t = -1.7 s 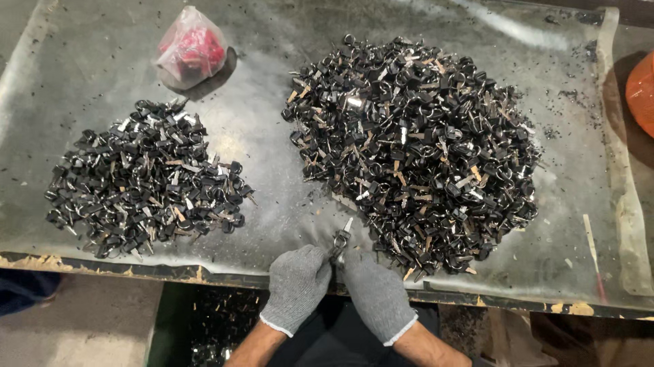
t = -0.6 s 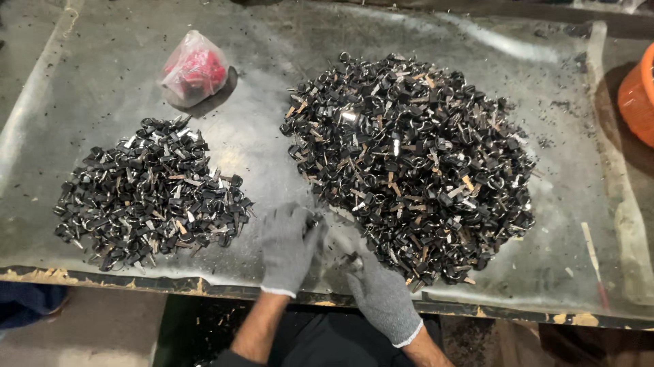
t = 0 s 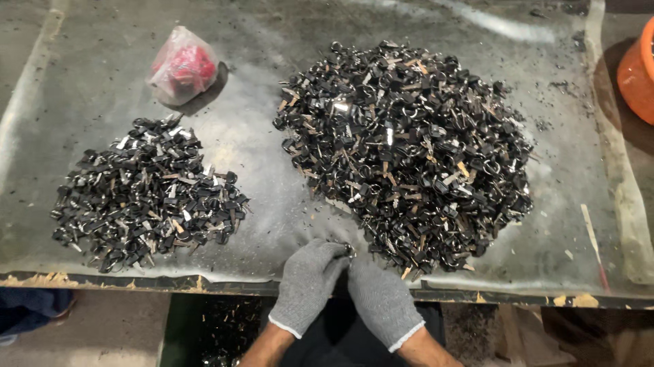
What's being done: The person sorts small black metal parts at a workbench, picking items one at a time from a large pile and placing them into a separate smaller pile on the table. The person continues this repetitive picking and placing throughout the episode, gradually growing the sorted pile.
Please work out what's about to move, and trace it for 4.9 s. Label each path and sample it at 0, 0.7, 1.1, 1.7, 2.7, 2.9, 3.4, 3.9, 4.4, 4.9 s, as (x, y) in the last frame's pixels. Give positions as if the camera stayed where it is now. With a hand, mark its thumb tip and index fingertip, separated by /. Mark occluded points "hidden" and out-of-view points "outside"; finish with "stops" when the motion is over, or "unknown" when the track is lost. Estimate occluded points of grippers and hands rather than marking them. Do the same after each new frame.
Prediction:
small metal hand tool: (348, 253) (340, 254) (342, 253) (336, 265) (342, 260) (341, 255) (338, 258) (353, 262) (357, 249) (335, 255)
black-headed keys on a ring: (347, 251) (337, 238) (337, 246) (338, 240) (340, 243) (337, 244) (332, 241) (332, 240) (338, 236) (326, 239)
left hand: (339, 261)/(340, 250) (328, 259)/(328, 250) (328, 261)/(329, 255) (321, 263)/(324, 239) (326, 267)/(321, 265) (326, 265)/(321, 264) (321, 262)/(322, 255) (328, 267)/(324, 262) (324, 254)/(324, 241) (323, 258)/(322, 250)
right hand: (355, 279)/(360, 268) (354, 264)/(355, 255) (354, 264)/(355, 230) (352, 271)/(350, 245) (335, 277)/(345, 267) (344, 267)/(351, 248) (345, 265)/(355, 245) (351, 275)/(360, 265) (357, 269)/(362, 258) (346, 261)/(348, 234)

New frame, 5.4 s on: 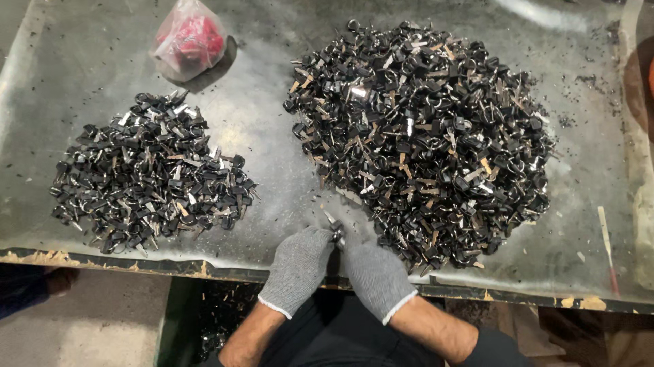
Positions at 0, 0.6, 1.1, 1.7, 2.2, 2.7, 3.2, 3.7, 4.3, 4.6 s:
left hand: (327, 245)/(329, 240) (326, 250)/(330, 238) (327, 251)/(330, 240) (327, 250)/(331, 240) (326, 250)/(330, 239) (323, 251)/(330, 230) (325, 253)/(324, 244) (330, 256)/(326, 252) stops
right hand: (354, 254)/(356, 229) (349, 256)/(356, 246) (350, 254)/(350, 231) (357, 258)/(361, 250) (346, 257)/(351, 240) (351, 262)/(353, 255) (349, 261)/(358, 253) (338, 265)/(347, 255) (353, 256)/(361, 240) (351, 258)/(361, 246)

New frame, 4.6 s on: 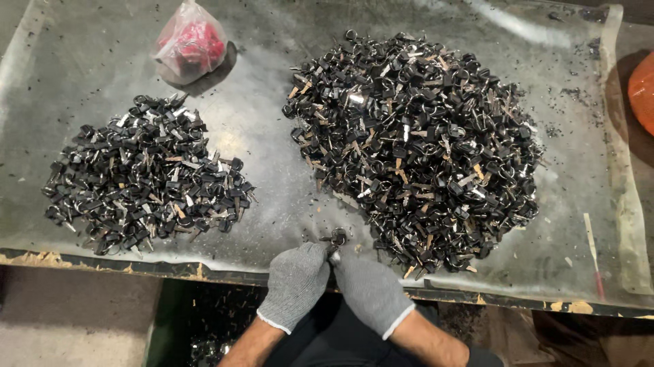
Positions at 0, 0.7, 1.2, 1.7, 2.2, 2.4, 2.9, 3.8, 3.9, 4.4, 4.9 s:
small metal hand tool: (335, 257) (346, 246) (345, 249) (344, 252) (340, 243) (342, 243) (342, 241) (333, 249) (334, 247) (338, 252) (340, 253)
black-headed keys on a ring: hidden hidden (343, 236) (335, 228) (335, 226) (333, 228) (335, 229) (333, 228) (332, 229) (337, 242) (336, 240)
left hand: (324, 263)/(323, 256) (299, 207)/(292, 193) (346, 240)/(343, 232) (328, 248)/(321, 230) (325, 248)/(323, 234) (327, 248)/(326, 237) (327, 250)/(326, 233) (320, 251)/(329, 234) (319, 251)/(323, 232) (326, 256)/(321, 252) (325, 259)/(324, 257)
right hand: (346, 262)/(356, 250) (345, 261)/(360, 222) (355, 286)/(358, 258) (341, 266)/(350, 260) (339, 253)/(348, 243) (345, 256)/(358, 245) (344, 255)/(356, 247) (346, 251)/(350, 240) (333, 262)/(339, 247) (345, 260)/(357, 249) (347, 267)/(354, 244)

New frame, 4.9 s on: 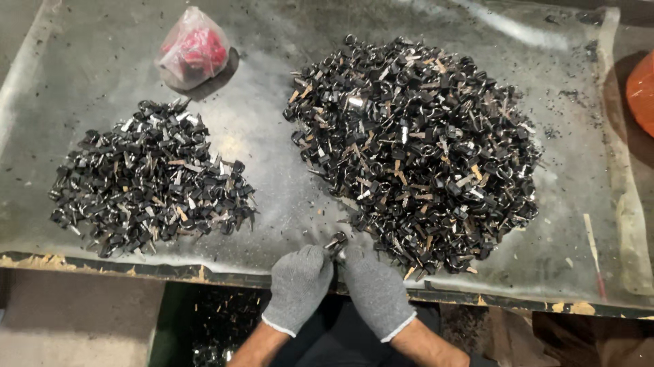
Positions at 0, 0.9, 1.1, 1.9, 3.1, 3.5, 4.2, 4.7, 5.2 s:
left hand: (327, 261)/(325, 259) (325, 250)/(318, 223) (331, 249)/(320, 220) (320, 257)/(325, 242) (324, 254)/(322, 231) (322, 257)/(325, 247) (325, 257)/(326, 249) (322, 257)/(325, 249) (323, 257)/(324, 240)
right hand: (349, 269)/(355, 246) (354, 278)/(364, 252) (343, 271)/(349, 236) (346, 257)/(354, 242) (342, 260)/(347, 238) (352, 261)/(357, 245) (345, 257)/(356, 249) (354, 263)/(357, 251) (340, 261)/(345, 228)

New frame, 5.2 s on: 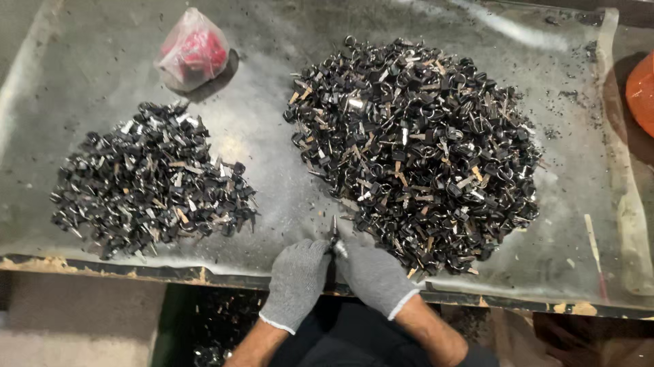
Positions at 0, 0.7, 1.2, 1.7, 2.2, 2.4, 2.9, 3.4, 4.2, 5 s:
small metal hand tool: (341, 249) (341, 258) (339, 262) (346, 256) (346, 267) (339, 262) (343, 256) (340, 257) (338, 250) (340, 250)
black-headed keys on a ring: (334, 236) (334, 240) (339, 244) (341, 242) (338, 245) (339, 248) (337, 246) (254, 204) stops
black-headed keys on a ring: hidden hidden hidden (342, 216) (342, 216) (342, 216) (342, 216) (341, 217) (332, 241) (326, 241)
left hand: (324, 258)/(325, 242) (325, 261)/(322, 252) (326, 265)/(324, 264) (328, 263)/(323, 267) (327, 264)/(324, 262) (325, 268)/(327, 258) (327, 266)/(325, 263) (336, 229)/(340, 210) (320, 258)/(325, 249) (314, 253)/(316, 247)
right hand: (341, 263)/(345, 229) (344, 270)/(355, 247) (339, 277)/(348, 267) (352, 263)/(366, 237) (356, 278)/(357, 253) (347, 273)/(353, 264) (347, 266)/(365, 230) (344, 274)/(351, 232) (343, 260)/(353, 251) (543, 250)/(546, 244)

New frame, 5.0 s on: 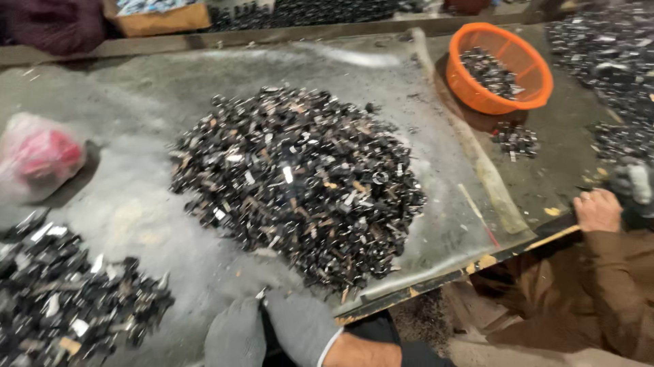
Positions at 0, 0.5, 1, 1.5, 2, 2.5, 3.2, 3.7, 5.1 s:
small metal hand tool: (281, 297) (282, 297) (291, 294) (287, 298) (279, 306) (289, 307) (284, 297) (281, 326) (289, 285)
black-headed keys on a ring: (262, 295) (273, 290) (272, 292) (270, 292) (268, 289) (265, 291) (270, 289) (270, 306) (264, 289)
left hand: (257, 311)/(257, 305) (265, 308)/(264, 298) (265, 313)/(259, 296) (266, 315)/(266, 300) (264, 318)/(267, 293) (269, 316)/(261, 316) (273, 317)/(264, 321) (271, 295)/(279, 274) (265, 309)/(264, 300)
right hand: (446, 225)/(446, 219) (291, 298)/(293, 282) (294, 308)/(298, 279) (290, 310)/(293, 281) (294, 311)/(293, 300) (298, 318)/(298, 299) (288, 312)/(293, 290) (287, 335)/(288, 315) (287, 302)/(290, 276)

